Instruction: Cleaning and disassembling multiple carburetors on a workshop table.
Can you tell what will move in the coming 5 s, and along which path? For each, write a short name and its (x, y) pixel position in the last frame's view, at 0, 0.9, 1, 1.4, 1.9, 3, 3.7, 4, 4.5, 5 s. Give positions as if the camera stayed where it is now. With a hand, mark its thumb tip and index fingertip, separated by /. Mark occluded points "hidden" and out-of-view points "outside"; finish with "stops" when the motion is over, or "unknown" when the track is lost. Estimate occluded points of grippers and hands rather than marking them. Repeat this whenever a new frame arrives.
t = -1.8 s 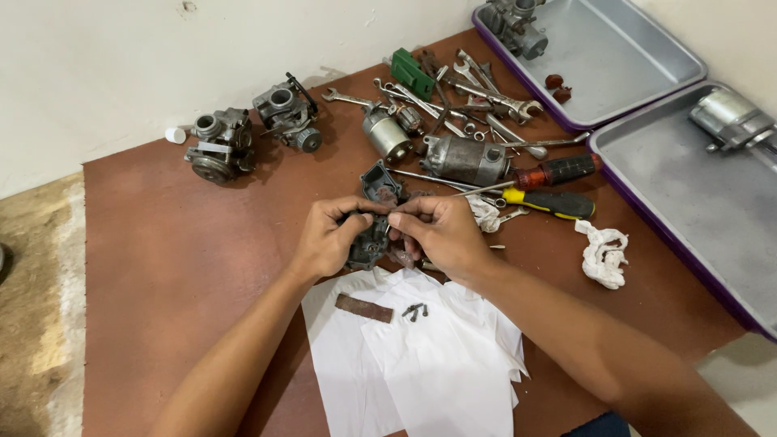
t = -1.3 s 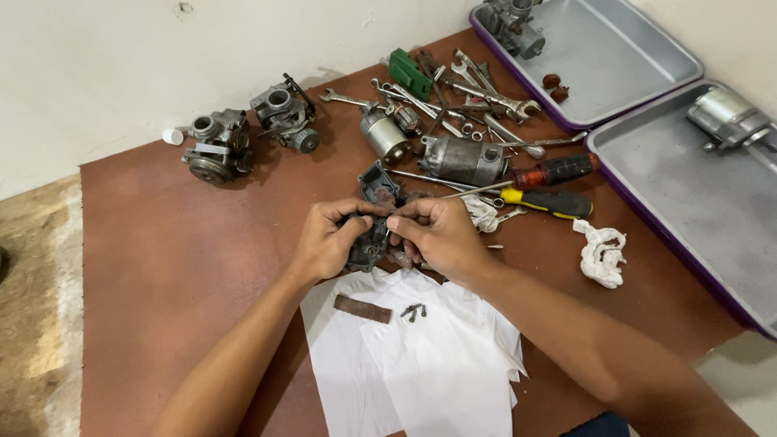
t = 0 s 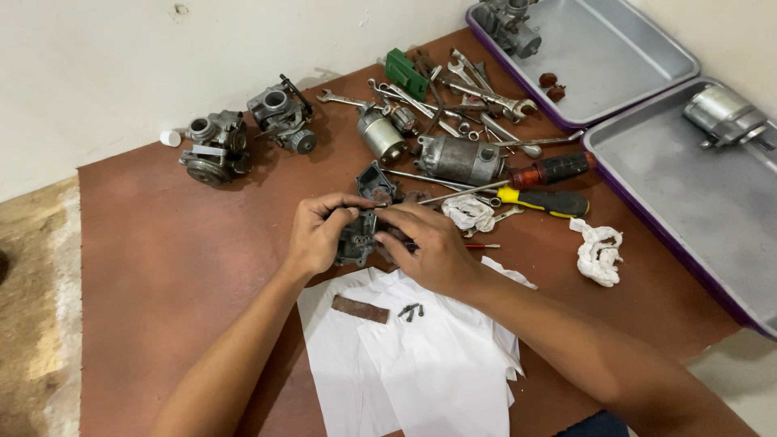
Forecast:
open grey carburetor body: (356, 238) (347, 224) (348, 224) (351, 223) (353, 222) (361, 223) (365, 232) stops
left hand: (352, 213)/(371, 206) (334, 191)/(352, 189) (334, 190)/(353, 188) (337, 188)/(354, 188) (339, 189)/(353, 189) (350, 200)/(355, 191) (356, 210)/(361, 197) stops
right hand: (379, 239)/(381, 213) (361, 195)/(361, 189) (361, 195)/(363, 190) (362, 193)/(365, 195) (359, 187)/(369, 199) (370, 196)/(372, 204) (373, 208)/(376, 213) (372, 206)/(375, 212) (373, 213)/(379, 217) (372, 220)/(383, 225)

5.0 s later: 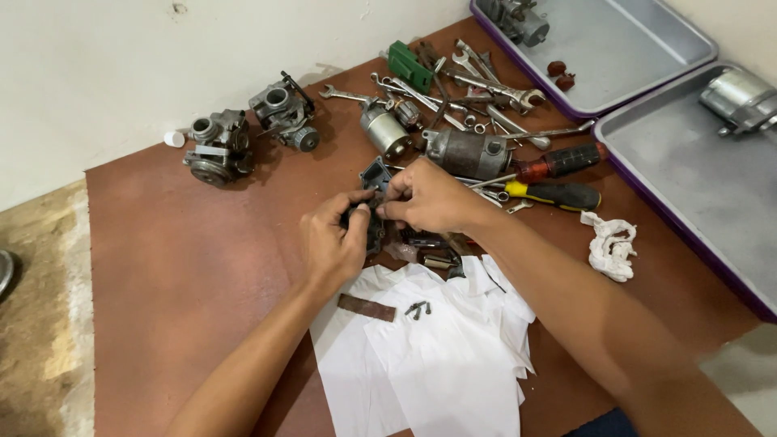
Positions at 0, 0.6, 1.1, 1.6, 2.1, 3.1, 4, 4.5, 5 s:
open grey carburetor body: (370, 228) (374, 227) (382, 235) (400, 250) (396, 232) (382, 239) stops
thin metal pin: hidden hidden hidden hidden (428, 184) (432, 206) (431, 211) stops
left hand: (360, 206)/(367, 192) (363, 207)/(370, 192) (372, 214)/(376, 199) (403, 243)/(407, 227) (406, 230)/(405, 211) (366, 246)/(343, 199) (353, 318)/(351, 287) (355, 320)/(362, 293) (356, 316)/(355, 299)
right hand: (380, 214)/(391, 219) (382, 200)/(385, 206) (389, 217)/(394, 218) (439, 131)/(438, 133) (435, 174)/(433, 179) (443, 202)/(433, 200) (442, 207)/(432, 204) stops

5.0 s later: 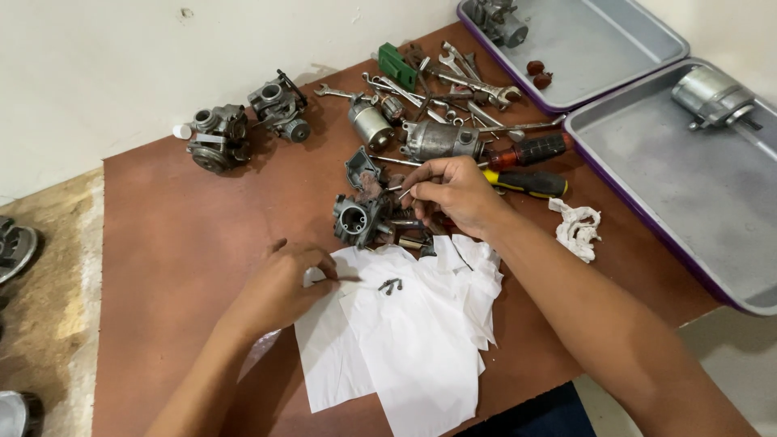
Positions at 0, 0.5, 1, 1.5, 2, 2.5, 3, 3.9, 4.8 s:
thin metal pin: (404, 194) (392, 128) (373, 71) (370, 68) (380, 45) (365, 45) (363, 54) (366, 52) (381, 47)
brown sandpaper strip: (341, 278) (345, 123) (366, 41) (363, 39) (364, 49) (361, 35) (354, 44) (356, 43) (359, 39)
left hand: (332, 288)/(332, 273) (339, 142)/(350, 145) (367, 77)/(377, 74) (367, 74)/(380, 76) (367, 79)/(379, 73) (368, 78)/(374, 55) (361, 75)/(376, 63) (364, 75)/(381, 62) (363, 73)/(377, 56)
right hand: (413, 191)/(407, 188) (408, 128)/(404, 122) (386, 70)/(383, 67) (381, 63)/(381, 53) (391, 47)/(392, 37) (376, 57)/(375, 36) (379, 68)/(373, 45) (380, 63)/(378, 45) (391, 55)/(391, 40)

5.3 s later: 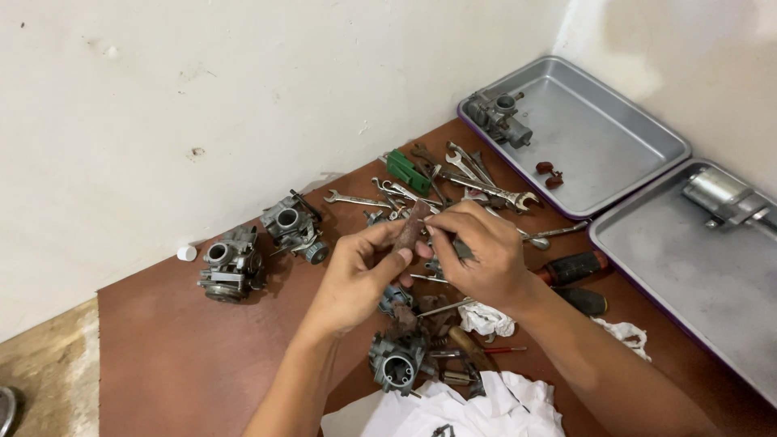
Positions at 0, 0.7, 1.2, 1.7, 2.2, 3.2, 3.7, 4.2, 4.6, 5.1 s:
thin metal pin: (421, 221) (421, 225) (420, 223) (425, 230) (425, 234) (423, 231) (437, 228) (424, 234) (430, 232) (435, 233)
brown sandpaper strip: (410, 228) (409, 235) (405, 232) (404, 239) (404, 239) (400, 239) (380, 229) (402, 245) (400, 245) (389, 240)
left hand: (410, 252)/(423, 225) (410, 245)/(425, 222) (411, 244)/(424, 221) (401, 251)/(419, 236) (397, 252)/(419, 243) (394, 253)/(418, 235) (376, 245)/(401, 235) (397, 258)/(419, 252) (389, 255)/(417, 249) (385, 254)/(413, 237)
right hand: (434, 227)/(433, 215) (432, 232)/(432, 219) (433, 231)/(434, 219) (447, 227)/(436, 220) (452, 228)/(438, 223) (437, 231)/(437, 224) (447, 229)/(448, 227) (437, 238)/(436, 229) (455, 229)/(445, 224) (452, 231)/(451, 227)

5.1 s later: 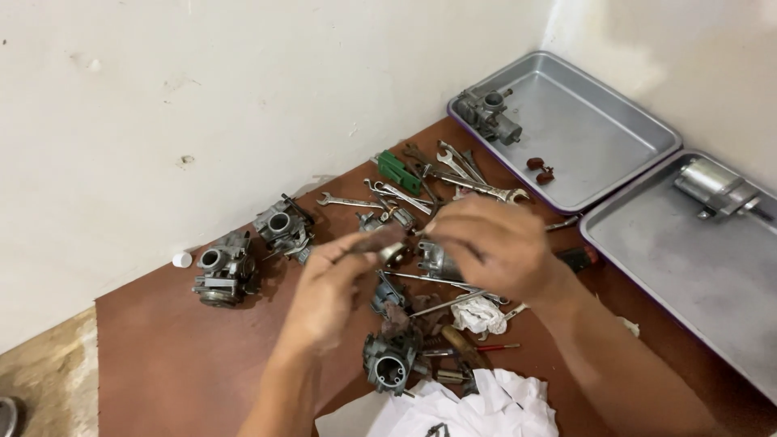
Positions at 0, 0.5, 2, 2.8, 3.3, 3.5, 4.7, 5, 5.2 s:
thin metal pin: (420, 232) (414, 230) (448, 218) (462, 234) (459, 237) (459, 238) hidden hidden hidden
brown sandpaper strip: (378, 240) (391, 250) (353, 333) (452, 242) (451, 247) (450, 249) (456, 254) stops
left hand: (374, 254)/(401, 236) (380, 264)/(405, 255) (342, 336)/(354, 345) (449, 251)/(438, 236) (456, 261)/(450, 228) (460, 261)/(454, 236) (448, 273)/(446, 234) (446, 278)/(450, 248) (445, 283)/(450, 251)
right hand: (438, 229)/(435, 225) (439, 227)/(427, 228) (456, 221)/(458, 210) (472, 235)/(464, 230) (468, 236)/(460, 229) (470, 237)/(462, 231) (474, 238)/(459, 235) (483, 235)/(459, 237) (483, 236)/(459, 238)

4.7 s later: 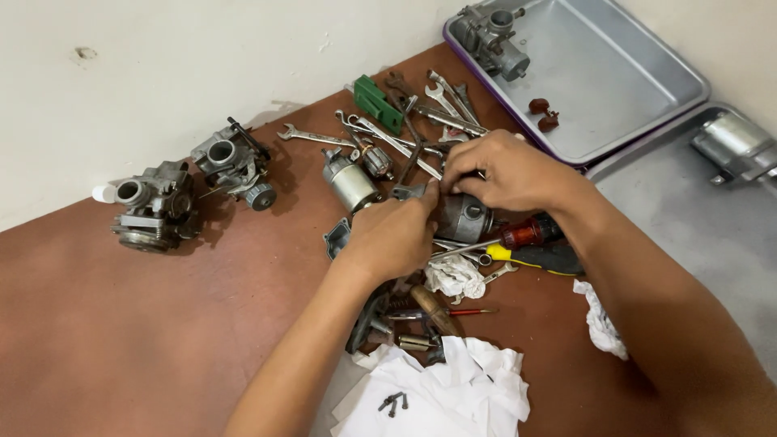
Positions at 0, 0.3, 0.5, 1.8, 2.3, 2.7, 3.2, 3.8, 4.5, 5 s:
left hand: (428, 229)/(431, 185) (425, 235)/(433, 201) (424, 241)/(433, 205) (417, 231)/(438, 194) (421, 234)/(439, 191) (416, 233)/(438, 193) (416, 232)/(438, 195) (418, 233)/(439, 198) (416, 238)/(435, 193) (426, 231)/(434, 194)
right hand: (463, 191)/(446, 187) (473, 189)/(446, 189) (473, 190)/(445, 190) (477, 183)/(451, 184) (475, 189)/(450, 191) (476, 183)/(453, 187) (467, 199)/(452, 196) (467, 198)/(449, 198) stops

